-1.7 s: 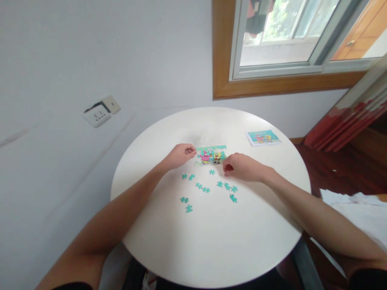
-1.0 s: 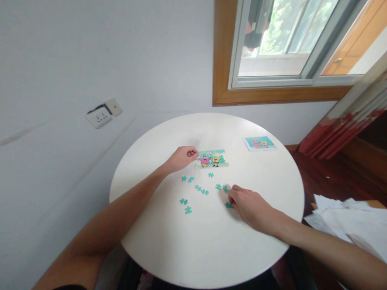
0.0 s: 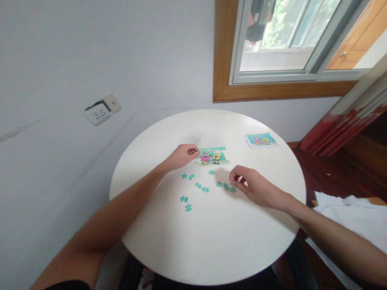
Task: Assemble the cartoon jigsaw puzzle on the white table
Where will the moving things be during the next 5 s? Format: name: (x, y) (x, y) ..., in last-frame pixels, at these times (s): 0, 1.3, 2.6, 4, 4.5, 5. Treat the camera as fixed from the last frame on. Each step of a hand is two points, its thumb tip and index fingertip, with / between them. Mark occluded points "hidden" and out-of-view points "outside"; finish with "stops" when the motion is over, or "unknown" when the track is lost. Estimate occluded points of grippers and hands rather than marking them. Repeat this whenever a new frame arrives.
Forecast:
teal puzzle piece: (231, 184) (226, 153) (227, 149) hidden hidden hidden
left hand: (201, 154)/(199, 157) (202, 156)/(200, 158) (201, 155)/(199, 157) (193, 148)/(191, 152) (194, 150)/(193, 154) (195, 150)/(194, 154)
right hand: (235, 184)/(232, 185) (226, 156)/(226, 157) (229, 150)/(229, 154) (222, 158)/(218, 160) (208, 180)/(206, 186) (222, 163)/(217, 166)

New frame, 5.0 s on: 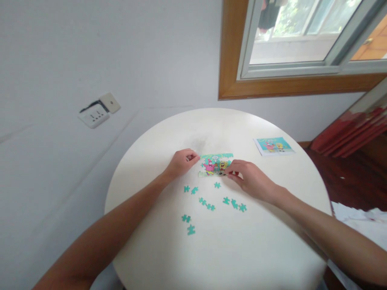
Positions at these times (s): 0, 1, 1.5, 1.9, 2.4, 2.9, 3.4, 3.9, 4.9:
teal puzzle piece: (242, 208) (242, 197) (223, 155) (221, 157) (222, 157) hidden hidden hidden hidden
left hand: (199, 157)/(197, 160) (204, 161)/(207, 161) (212, 170)/(217, 164) (213, 172)/(217, 164) (213, 172)/(217, 164) (210, 166)/(216, 159) (203, 158)/(208, 157) (200, 156)/(204, 158) (200, 156)/(204, 160)
right hand: (230, 174)/(224, 178) (246, 195)/(243, 197) (224, 155)/(222, 158) (223, 157)/(221, 159) (224, 158)/(221, 159) (219, 161)/(222, 165) (211, 196)/(210, 204) (209, 195)/(209, 202) (214, 207)/(215, 209)

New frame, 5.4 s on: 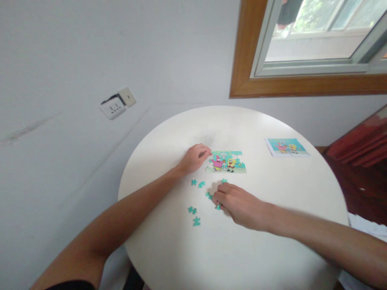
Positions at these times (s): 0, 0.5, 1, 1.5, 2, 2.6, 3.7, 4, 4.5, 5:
teal puzzle piece: (218, 206) (240, 150) (233, 153) (233, 153) (234, 154) hidden hidden hidden hidden hidden
left hand: (210, 152)/(212, 157) (211, 153)/(213, 157) (211, 153)/(213, 158) (212, 153)/(214, 158) (209, 150)/(211, 154) (207, 148)/(209, 152) (204, 167)/(204, 167) (200, 182)/(204, 181) (206, 195)/(211, 192) (208, 198)/(208, 199)
right hand: (225, 207)/(218, 208) (241, 150)/(239, 149) (235, 153)/(234, 155) (235, 155)/(233, 155) (241, 155)/(233, 157) (250, 150)/(238, 151) (254, 148)/(245, 148) (253, 148)/(245, 148) stops

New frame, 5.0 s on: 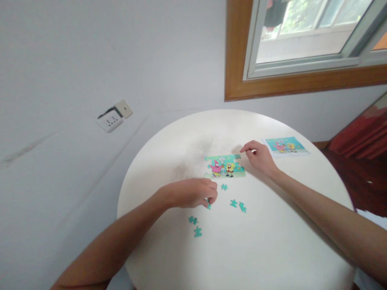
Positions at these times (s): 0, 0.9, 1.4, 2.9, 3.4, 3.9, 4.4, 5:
teal puzzle piece: (209, 205) (206, 157) (205, 157) (208, 160) (208, 160) hidden hidden hidden
left hand: (209, 207)/(209, 209) (207, 156)/(205, 158) (204, 157)/(205, 157) (209, 160)/(208, 161) (202, 161)/(210, 163) (204, 160)/(206, 153) (209, 183)/(212, 151) (209, 173)/(211, 150)
right hand: (249, 152)/(241, 153) (239, 154)/(233, 157) (239, 154)/(234, 157) (242, 150)/(237, 153) (245, 149)/(239, 151) (248, 146)/(243, 148) (239, 175)/(230, 147) (235, 170)/(227, 146)

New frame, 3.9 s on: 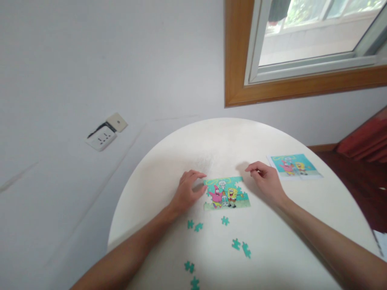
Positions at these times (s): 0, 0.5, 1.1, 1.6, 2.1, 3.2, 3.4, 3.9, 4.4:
partly assembled cartoon jigsaw puzzle: (226, 193) (225, 193) (225, 186) stops
left hand: (204, 186)/(206, 178) (209, 215)/(212, 176) (210, 202)/(211, 175) (211, 195)/(209, 169) (212, 195)/(215, 192) (200, 221)/(204, 215) (185, 262)/(195, 253) (183, 272)/(185, 278) (187, 273)/(186, 277)
right hand: (253, 171)/(247, 172) (244, 209)/(232, 174) (239, 200)/(229, 172) (241, 190)/(236, 167) (244, 174)/(240, 172) (249, 170)/(245, 171) stops

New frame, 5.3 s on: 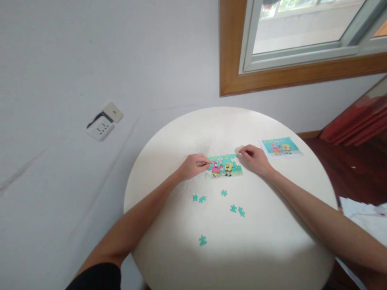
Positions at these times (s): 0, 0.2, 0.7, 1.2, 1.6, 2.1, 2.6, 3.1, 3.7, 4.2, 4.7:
teal puzzle piece: (195, 197) (195, 197) (195, 197) (195, 197) (195, 197) (195, 197) (195, 196) (191, 197) (195, 197) (193, 199) (204, 172)
left hand: (211, 166)/(213, 165) (212, 168)/(212, 166) (212, 169)/(212, 168) (208, 167)/(212, 166) (201, 164)/(209, 167) (194, 202)/(195, 197) (194, 200)/(197, 196) (189, 199)/(192, 196) (192, 198)/(199, 195) (191, 200)/(193, 200) (202, 173)/(203, 173)

